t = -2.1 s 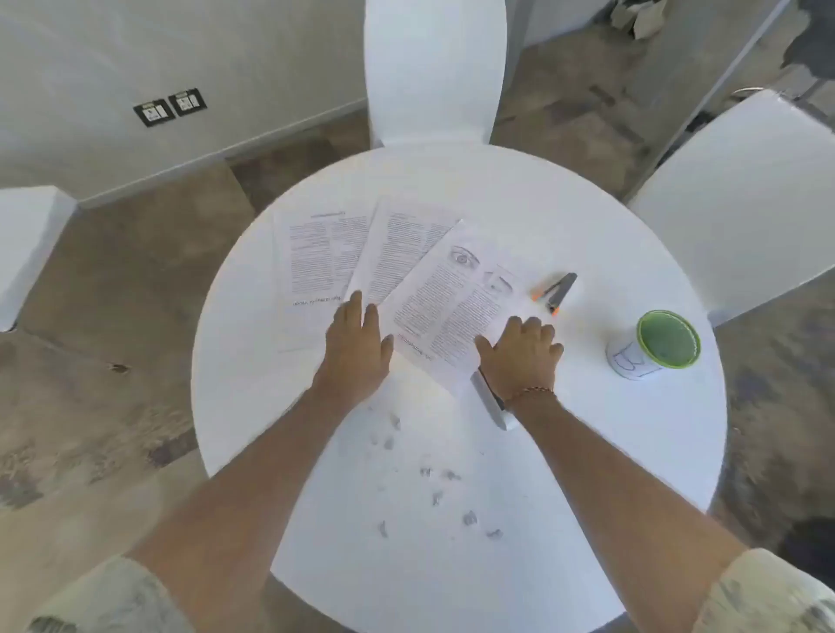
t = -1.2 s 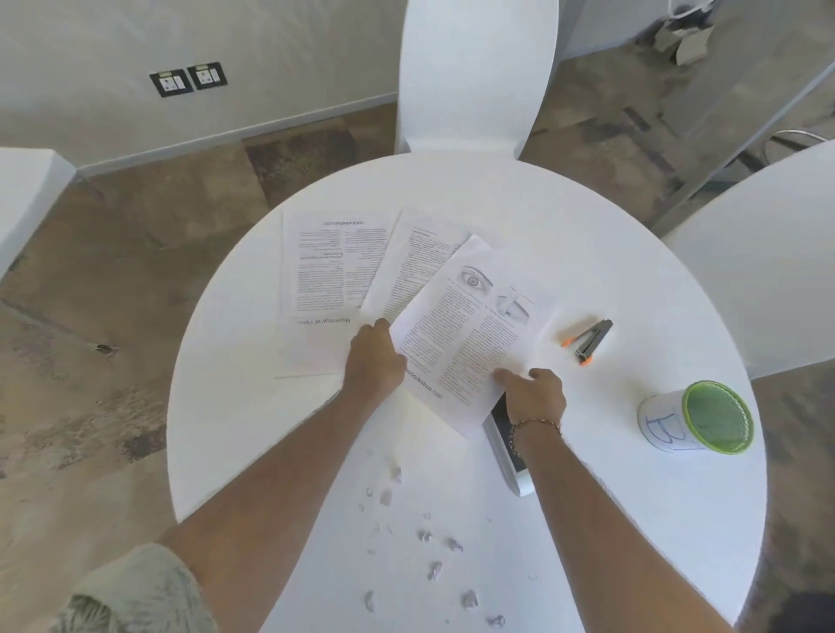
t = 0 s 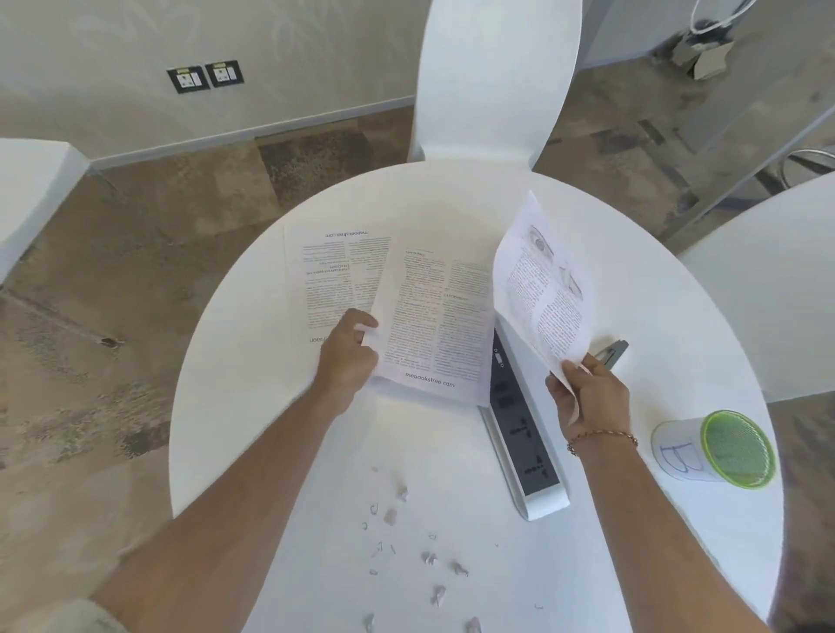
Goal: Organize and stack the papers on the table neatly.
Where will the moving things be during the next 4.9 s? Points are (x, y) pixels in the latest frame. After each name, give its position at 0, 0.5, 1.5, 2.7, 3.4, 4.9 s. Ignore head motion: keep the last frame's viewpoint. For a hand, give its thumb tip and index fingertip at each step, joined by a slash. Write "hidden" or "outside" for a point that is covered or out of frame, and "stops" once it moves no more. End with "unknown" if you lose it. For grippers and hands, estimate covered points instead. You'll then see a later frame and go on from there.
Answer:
printed papers with chapter title page: (339, 290) (339, 290) (343, 312) (361, 362) (343, 354) (459, 373)
printed paper with eye diagrams: (541, 298) (451, 352) (516, 339) (504, 377) (489, 379) hidden
printed paper with two text columns: (436, 324) (391, 329) (465, 282) (449, 307) (441, 303) hidden
left hand: (366, 360)/(378, 328) (396, 362)/(376, 376) (342, 369)/(308, 333) (369, 410)/(369, 325) (329, 360)/(258, 334) (402, 384)/(376, 344)
right hand: (562, 366)/(566, 351) (502, 388)/(501, 379) (536, 385)/(539, 369) (532, 418)/(525, 408) (521, 420)/(519, 413) (517, 445)/(500, 416)

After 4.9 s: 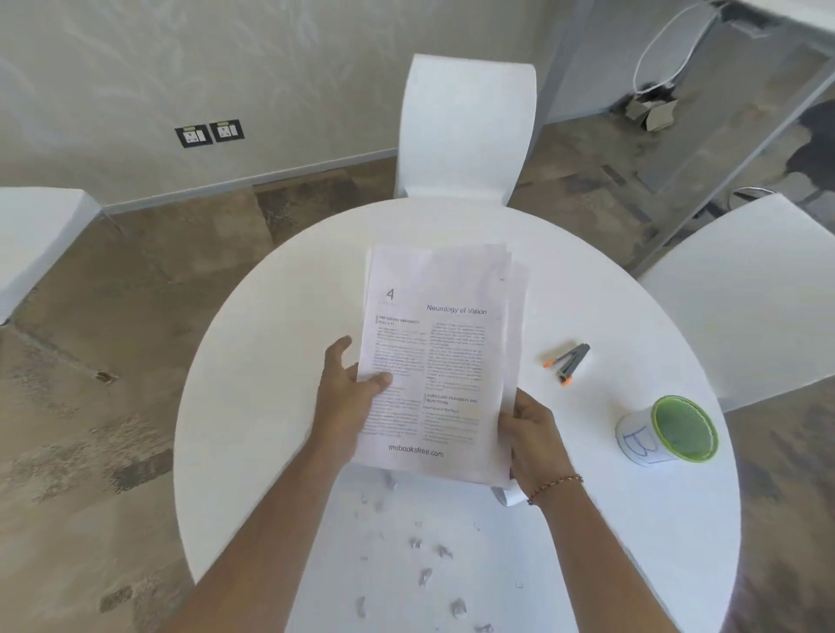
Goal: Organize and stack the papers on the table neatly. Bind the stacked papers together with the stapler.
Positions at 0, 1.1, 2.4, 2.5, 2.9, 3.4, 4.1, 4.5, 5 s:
printed papers with chapter title page: (436, 363) (416, 306) (403, 367) (403, 364) (406, 362) (485, 369) (507, 471) (507, 513) (511, 514)
left hand: (387, 378)/(364, 344) (361, 325)/(362, 295) (352, 397)/(358, 372) (350, 395)/(358, 371) (349, 402)/(360, 374) (393, 350)/(399, 355) (447, 399)/(458, 409) (492, 440)/(511, 438) (499, 432)/(517, 426)
right hand: (489, 425)/(474, 401) (444, 354)/(449, 319) (451, 357)/(442, 346) (457, 354)/(447, 347) (445, 349)/(444, 347) (525, 394)/(521, 382) (555, 488)/(559, 455) (522, 365)/(513, 345) (518, 373)/(498, 355)

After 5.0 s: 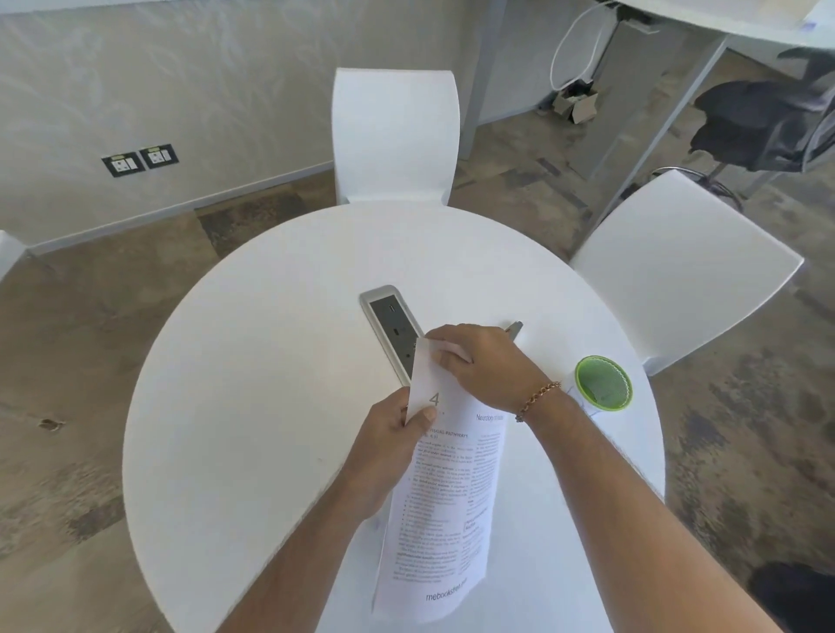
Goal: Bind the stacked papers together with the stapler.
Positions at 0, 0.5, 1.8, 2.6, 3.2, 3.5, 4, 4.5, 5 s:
printed papers with chapter title page: (446, 476) (451, 479) (440, 499) (438, 516) (451, 511) (459, 499) (467, 493) (460, 472) (425, 436)
grey and orange stapler: (513, 332) (513, 332) (516, 306) (447, 335) (441, 341) (443, 341) (457, 318) (502, 314) (531, 355)
left hand: (431, 406)/(446, 398) (433, 408)/(445, 409) (414, 430)/(428, 427) (423, 434)/(438, 425) (429, 431)/(443, 410) (431, 427)/(445, 402) (438, 425)/(451, 408) (418, 421)/(433, 418) (381, 393)/(394, 381)
right hand: (441, 350)/(423, 337) (465, 333)/(458, 336) (512, 292)/(527, 277) (435, 304)/(440, 323) (435, 283)/(448, 322) (441, 272)/(450, 317) (448, 267)/(462, 287) (489, 312)/(504, 294) (531, 346)/(533, 353)

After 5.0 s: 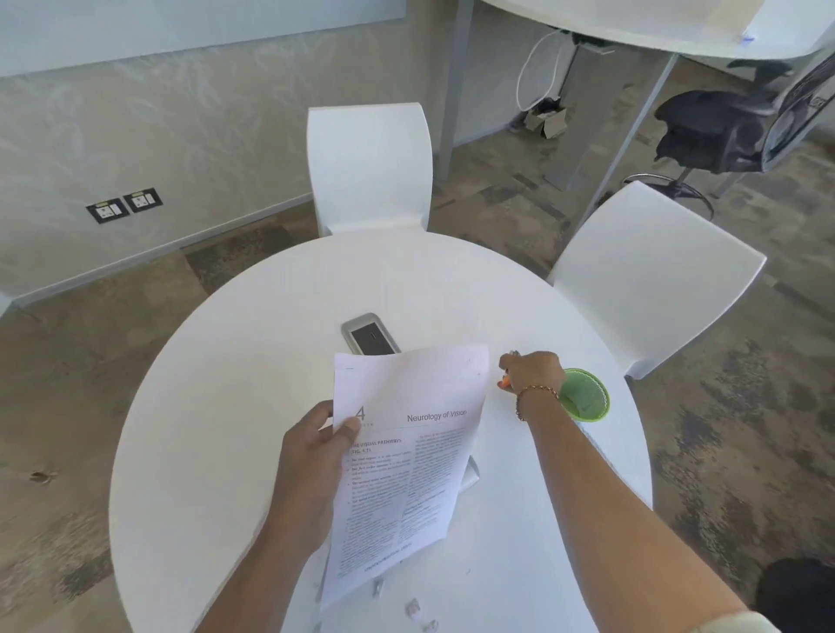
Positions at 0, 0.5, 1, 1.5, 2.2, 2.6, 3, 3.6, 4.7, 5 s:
printed papers with chapter title page: (402, 463) (398, 425) (400, 412) (407, 403) (413, 322) (369, 337) (394, 361) (439, 442) (304, 345) (289, 335)
grey and orange stapler: (509, 372) (510, 353) (512, 339) (512, 345) (513, 354) stops
left hand: (357, 424)/(369, 412) (355, 393)/(358, 362) (356, 379)/(366, 360) (367, 377)/(378, 359) (397, 382)/(402, 327) (384, 426)/(393, 366) (350, 484)/(362, 402) (380, 484)/(410, 467) (270, 392)/(277, 372) (244, 381)/(246, 376)
right hand: (507, 364)/(509, 370) (508, 361)/(508, 344) (513, 365)/(509, 350) (512, 306)/(506, 285) (404, 326)/(393, 347) (414, 356)/(403, 342) (442, 352)/(432, 371) (486, 310)/(483, 335) (372, 410)/(365, 404) (355, 392)/(346, 389)

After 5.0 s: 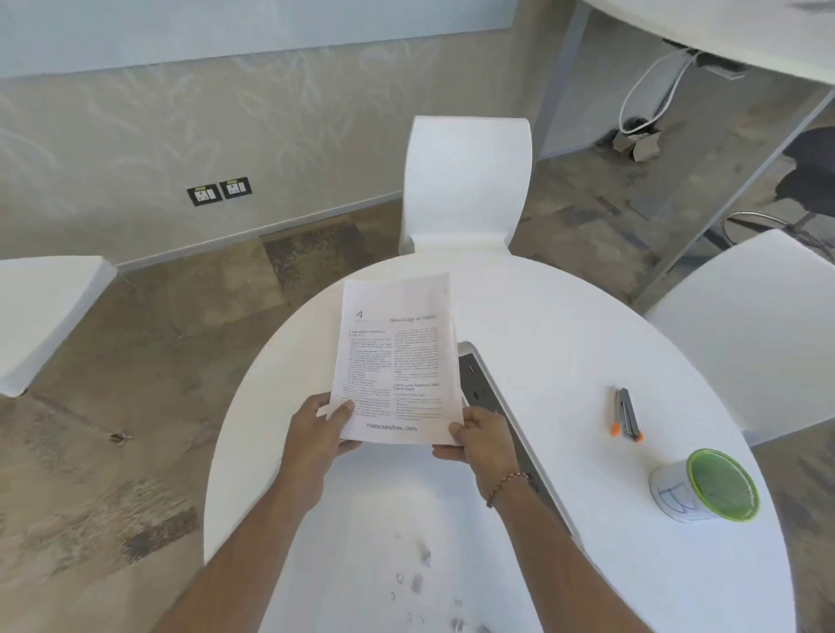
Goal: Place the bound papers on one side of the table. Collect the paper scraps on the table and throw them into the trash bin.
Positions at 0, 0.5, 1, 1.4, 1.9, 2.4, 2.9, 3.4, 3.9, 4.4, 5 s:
printed papers with chapter title page: (397, 362) (371, 350) (373, 357) stops
small paper scraps: (431, 590) (431, 590) (431, 590) (431, 590) (431, 590) (426, 584) (427, 578) (436, 608) (419, 582) (430, 589) (443, 597)
left hand: (349, 406)/(349, 399) (351, 477)/(352, 474) (359, 487)/(363, 482) (390, 541)/(399, 528) (364, 565)/(377, 546) (385, 632)/outside outside (401, 616)/outside (377, 613)/(385, 628) (343, 609)/(352, 624) (340, 612)/(354, 614)
right hand: (455, 432)/(446, 428) (424, 406)/(415, 403) (441, 434)/(441, 427) (501, 516)/(488, 517) outside outside (493, 599)/(489, 623) outside (399, 632)/(452, 571) (360, 612)/(387, 534) outside/(382, 611)

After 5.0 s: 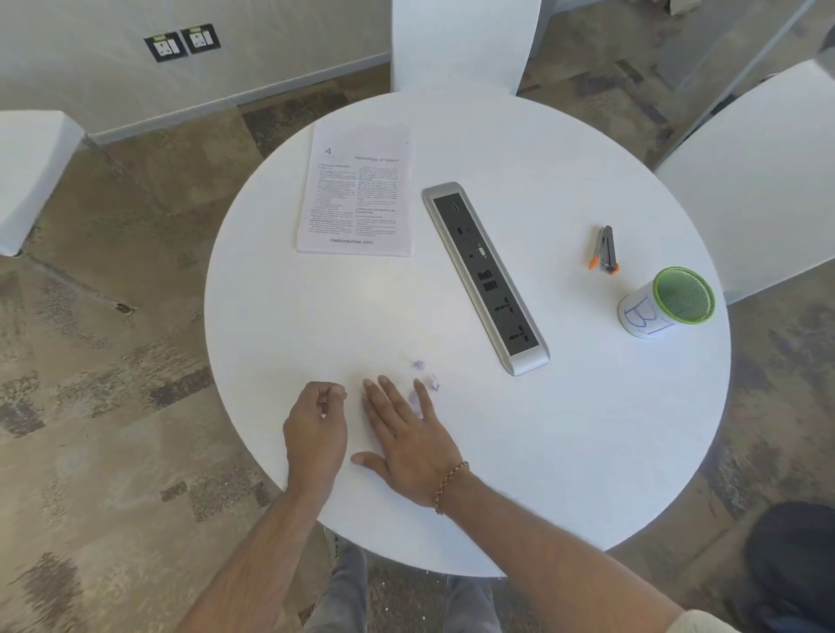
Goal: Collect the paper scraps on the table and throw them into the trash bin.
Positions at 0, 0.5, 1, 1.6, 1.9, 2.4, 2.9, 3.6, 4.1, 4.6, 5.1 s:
small paper scraps: (423, 384) (429, 381) (435, 388) (439, 387) (436, 388) (437, 384) (429, 374) (434, 388) (423, 377) (423, 376) (434, 374)
left hand: (333, 389)/(345, 391) (330, 395)/(343, 387) (334, 394)/(348, 384) (357, 392)/(362, 383) (368, 397)/(376, 391) (367, 401)/(376, 395) (371, 395)/(382, 389) (378, 396)/(390, 390) (368, 395)/(379, 389) (379, 383)/(391, 375) (383, 383)/(393, 377)
right hand: (358, 452)/(371, 397) (398, 426)/(422, 374) (371, 491)/(378, 424) (452, 401)/(470, 372) (452, 478)/(484, 397) (426, 405)/(459, 349) (417, 386)/(425, 360) (428, 408)/(438, 375) (416, 389)/(415, 367) (443, 390)/(426, 384) (437, 378)/(427, 380)

